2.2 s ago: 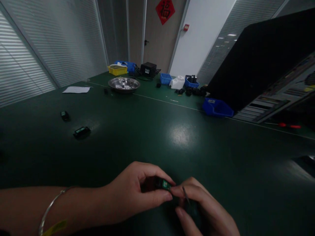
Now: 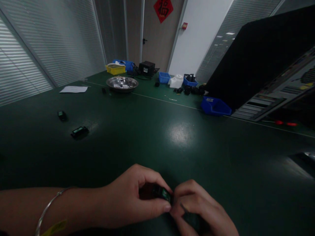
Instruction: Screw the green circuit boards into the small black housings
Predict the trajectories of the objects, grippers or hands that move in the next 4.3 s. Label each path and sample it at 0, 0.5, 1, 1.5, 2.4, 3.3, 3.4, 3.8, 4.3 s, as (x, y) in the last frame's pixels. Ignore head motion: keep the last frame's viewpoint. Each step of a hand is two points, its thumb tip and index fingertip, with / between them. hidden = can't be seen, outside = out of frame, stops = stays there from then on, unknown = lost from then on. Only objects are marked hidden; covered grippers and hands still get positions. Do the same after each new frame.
small black housing with green circuit board: (164, 194) (162, 171) (161, 172) (160, 174) (160, 174) (161, 168) (162, 168) (161, 170) (161, 166)
small screwdriver with dark green handle: (191, 218) (182, 194) (180, 193) (181, 193) (181, 195) (183, 190) (183, 191) (181, 192) (179, 196)
left hand: (171, 212)/(173, 202) (168, 180)/(173, 171) (168, 180)/(173, 172) (166, 183)/(172, 174) (169, 182)/(175, 174) (168, 175)/(173, 166) (167, 176)/(169, 162) (168, 182)/(167, 165) (165, 174)/(164, 161)
right hand: (177, 213)/(174, 221) (182, 200)/(176, 188) (179, 198)/(170, 182) (179, 198)/(167, 182) (179, 198)/(167, 180) (182, 195)/(173, 176) (182, 196)/(174, 176) (179, 197)/(169, 176) (177, 201)/(164, 179)

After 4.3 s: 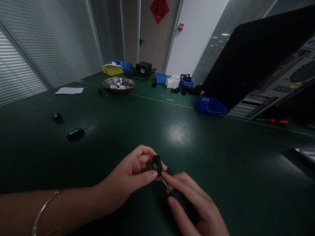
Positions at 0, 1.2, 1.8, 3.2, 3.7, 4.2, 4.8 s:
small black housing with green circuit board: (157, 165) (157, 168) (158, 173) (150, 153) (103, 151) (55, 149) (157, 166)
small screwdriver with dark green handle: (174, 194) (175, 190) (175, 190) (180, 188) stops
left hand: (160, 173)/(159, 160) (159, 173)/(166, 169) (156, 172)/(169, 172) (148, 150)/(157, 148) unknown
right hand: (173, 199)/(159, 178) (174, 193)/(165, 181) (173, 195)/(163, 181) (177, 192)/(171, 181) (176, 190)/(170, 177) stops

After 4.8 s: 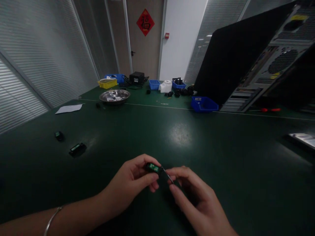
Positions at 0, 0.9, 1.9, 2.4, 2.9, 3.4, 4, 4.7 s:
small black housing with green circuit board: (154, 168) (150, 176) (149, 174) (149, 174) (150, 176) (150, 176) (149, 170) (154, 169)
small screwdriver with dark green handle: (175, 184) (172, 190) (170, 188) (169, 187) (169, 188) (169, 190) (168, 188) (171, 185)
left hand: (160, 177)/(161, 169) (158, 185)/(157, 176) (157, 184)/(157, 176) (158, 182)/(158, 177) (158, 182)/(159, 176) (157, 182)/(159, 176) (154, 176)/(158, 165) (152, 172)/(158, 164)
right hand: (172, 187)/(164, 178) (171, 196)/(158, 183) (167, 194)/(157, 185) (169, 196)/(156, 180) (170, 196)/(157, 182) (168, 198)/(157, 183) (169, 200)/(159, 179) (170, 192)/(160, 175)

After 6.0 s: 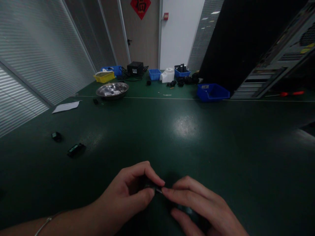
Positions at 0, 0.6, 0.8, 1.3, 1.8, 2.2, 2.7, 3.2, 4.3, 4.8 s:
small black housing with green circuit board: (150, 185) (154, 183) (155, 184) (156, 184) (155, 186) (155, 182) (156, 186) (157, 187) hidden hidden
small screwdriver with dark green handle: (179, 206) (180, 199) (180, 199) (180, 200) (180, 201) (179, 200) (180, 205) (180, 197) (182, 208) (186, 218)
left hand: (157, 190)/(162, 187) (165, 194)/(168, 182) (166, 194)/(169, 180) (166, 194)/(169, 180) (166, 196)/(169, 183) (165, 193)/(169, 180) (167, 200)/(171, 187) (164, 195)/(166, 172) unknown
right hand: (178, 211)/(160, 196) (180, 205)/(163, 188) (180, 206)/(162, 191) (179, 205)/(164, 193) (179, 207)/(164, 196) (180, 208)/(162, 195) (178, 212)/(162, 200) (180, 207)/(168, 183) (180, 214)/(163, 194) (180, 227)/(161, 205)

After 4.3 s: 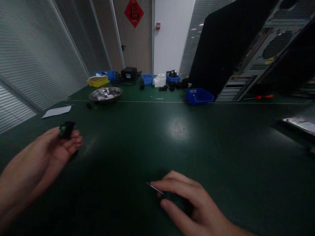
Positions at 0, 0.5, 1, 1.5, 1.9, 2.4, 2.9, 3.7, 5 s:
small black housing with green circuit board: hidden hidden (103, 155) (154, 167) (151, 161) (152, 166) stops
small screwdriver with dark green handle: (166, 195) (169, 204) (174, 202) (175, 181) (174, 177) (175, 179) stops
right hand: (165, 202)/(149, 184) (164, 212)/(148, 195) (168, 209)/(155, 191) (171, 185)/(159, 173) (169, 179)/(158, 168) (168, 183)/(158, 167) (169, 185)/(157, 168) (169, 185)/(158, 169) (169, 187)/(159, 173)

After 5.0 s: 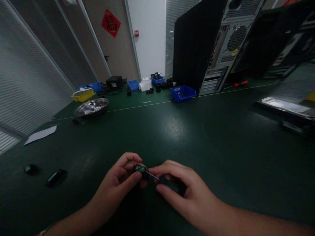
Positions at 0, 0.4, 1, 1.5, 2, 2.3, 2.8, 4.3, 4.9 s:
small screwdriver with dark green handle: (162, 180) (160, 188) (160, 188) (163, 179) (163, 179) (163, 178) (163, 179) (163, 181) (158, 181)
left hand: (144, 171)/(143, 163) (140, 168)/(147, 158) (143, 170)/(150, 154) (141, 173)/(148, 162) (142, 170)/(148, 161) (145, 176)/(149, 163) (145, 173)/(149, 168) stops
right hand: (158, 188)/(146, 176) (156, 197)/(143, 184) (158, 199)/(144, 186) (158, 183)/(147, 175) (158, 184)/(147, 173) (158, 185)/(147, 172) (159, 185)/(146, 173) (159, 188)/(147, 179) (155, 188)/(145, 183)

